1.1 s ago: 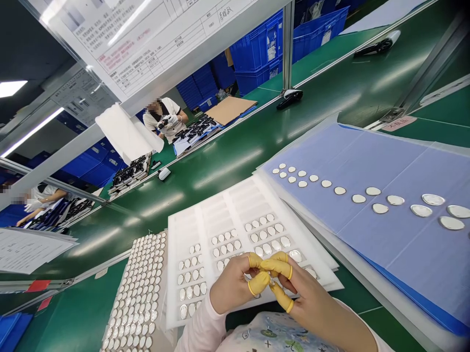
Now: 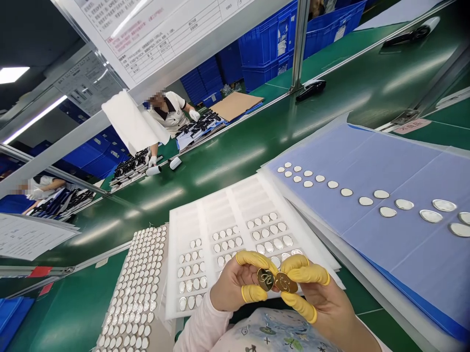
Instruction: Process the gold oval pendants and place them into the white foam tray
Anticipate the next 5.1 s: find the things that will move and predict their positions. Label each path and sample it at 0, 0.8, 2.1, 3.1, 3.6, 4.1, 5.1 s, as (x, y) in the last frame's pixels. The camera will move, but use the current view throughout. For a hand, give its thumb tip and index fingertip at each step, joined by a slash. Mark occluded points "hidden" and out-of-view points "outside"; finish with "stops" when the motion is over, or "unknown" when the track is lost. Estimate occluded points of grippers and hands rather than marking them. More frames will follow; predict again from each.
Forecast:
gold oval pendant: (266, 279) (244, 260) hidden (186, 246) stops
gold oval pendant: (286, 284) (283, 276) (269, 272) (273, 275) (209, 256) (181, 248) (180, 249)
left hand: (266, 303)/(263, 268) (249, 270)/(247, 253) (188, 252)/(185, 251) (266, 286)/(270, 283) (219, 249)/(220, 250) (184, 246)/(179, 245) (274, 210)/(278, 215)
right hand: (291, 291)/(292, 282) (285, 284)/(285, 273) (270, 277)/(269, 268) (274, 279)/(275, 275) (274, 274)/(271, 260) (277, 263)/(274, 253) (371, 229)/(366, 222)

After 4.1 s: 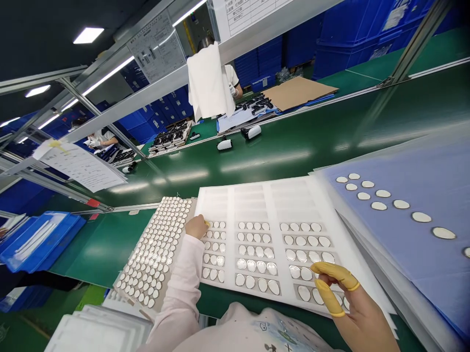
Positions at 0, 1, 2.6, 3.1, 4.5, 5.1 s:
gold oval pendant: (444, 233) (444, 233) (353, 281) (338, 277) (318, 269) (318, 275)
gold oval pendant: (468, 252) (468, 252) (426, 271) (332, 281) (327, 278) (323, 284)
left hand: (208, 224)/(203, 221) (326, 222)/(330, 229) (335, 284)/(338, 290) (332, 291)/(335, 289) (311, 261)/(318, 270) (321, 280)/(321, 279)
right hand: (321, 279)/(316, 267) outside (437, 281)/(430, 275) (343, 289)/(327, 288) (327, 285)/(317, 262) (325, 287)/(310, 271)

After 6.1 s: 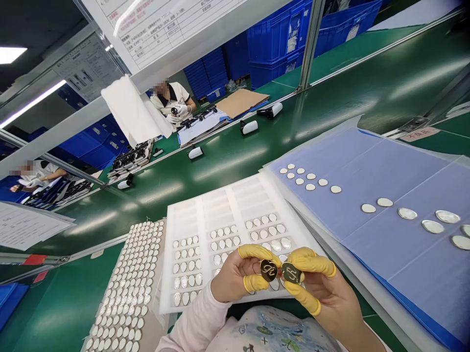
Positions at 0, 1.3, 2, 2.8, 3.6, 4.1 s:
gold oval pendant: (269, 270) (273, 205) (270, 208) stops
gold oval pendant: (291, 274) (345, 271) (317, 274) (274, 263) (259, 209) hidden
left hand: (269, 292)/(267, 261) (273, 212)/(269, 206) (307, 272)/(300, 275) (271, 260)/(271, 263) (253, 253)/(260, 256) (243, 288)/(250, 290)
right hand: (291, 279)/(295, 268) (328, 272)/(333, 258) (304, 275)/(310, 264) (280, 262)/(275, 262) (259, 215)/(260, 208) (257, 220)/(256, 210)

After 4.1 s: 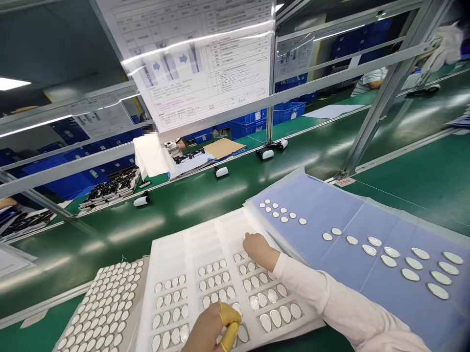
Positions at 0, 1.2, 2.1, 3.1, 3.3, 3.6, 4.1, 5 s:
gold oval pendant: (276, 214) (276, 214) (262, 274) (264, 295) (263, 299) (264, 295) (254, 299) (254, 298)
gold oval pendant: (284, 219) (283, 220) (266, 276) (270, 300) (267, 304) (268, 298) (259, 300) (260, 299)
left hand: (235, 325)/(242, 328) (280, 222)/(277, 217) (260, 286)/(261, 289) (263, 309)/(260, 280) (260, 307)/(266, 288) (255, 303)/(264, 286) (253, 288)/(259, 312) (256, 310)/(260, 291)
right hand: (243, 252)/(242, 242) (280, 227)/(283, 222) (270, 285)/(274, 297) (276, 290)/(271, 304) (268, 297)/(266, 308) (263, 306)/(262, 300) (263, 302)/(250, 292) (262, 306)/(252, 292)

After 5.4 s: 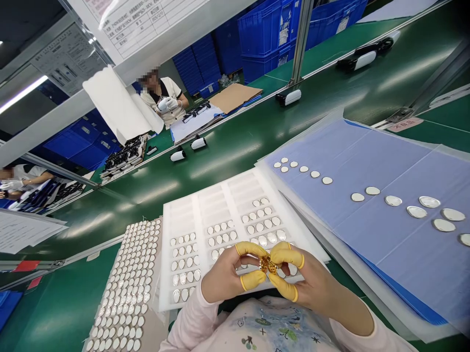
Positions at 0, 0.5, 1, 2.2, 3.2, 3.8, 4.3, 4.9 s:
gold oval pendant: (264, 264) (259, 260) (261, 256) (249, 205) stops
gold oval pendant: (272, 266) (278, 264) (284, 264) (293, 243) (277, 247) (251, 227) (244, 210) hidden
left hand: (266, 276)/(262, 256) (261, 276)/(251, 252) (266, 271)/(257, 250) (246, 210)/(254, 210) (275, 249)/(269, 252) (249, 225)/(249, 228) (231, 206)/(234, 206) (235, 210)/(237, 208)
right hand: (272, 269)/(274, 270) (278, 275)/(283, 262) (282, 272)/(286, 262) (295, 250)/(296, 240) (285, 249)/(281, 244) (247, 226)/(253, 230) (239, 211)/(240, 204) (263, 178)/(265, 172)

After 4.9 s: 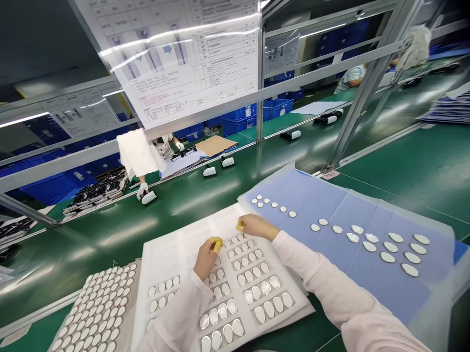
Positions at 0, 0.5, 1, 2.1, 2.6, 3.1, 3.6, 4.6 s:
gold oval pendant: (260, 204) (260, 204) (261, 202) (223, 298) (217, 308) (215, 298) (219, 301) (218, 305)
gold oval pendant: (292, 213) (293, 212) (292, 214) (226, 302) (225, 310) (224, 305) (221, 304) (232, 301)
left hand: (221, 243)/(223, 242) (261, 210)/(261, 209) (268, 206)/(265, 202) (224, 320)/(222, 313) (220, 327)/(208, 293) (210, 301)/(212, 279) (223, 307)/(226, 302) (221, 326)/(213, 299)
right hand: (244, 212)/(245, 207) (285, 220)/(288, 214) (288, 220)/(290, 216) (232, 307)/(235, 318) (229, 302)/(225, 302) (226, 311)/(217, 295) (226, 309)/(207, 294) (234, 312)/(235, 297)

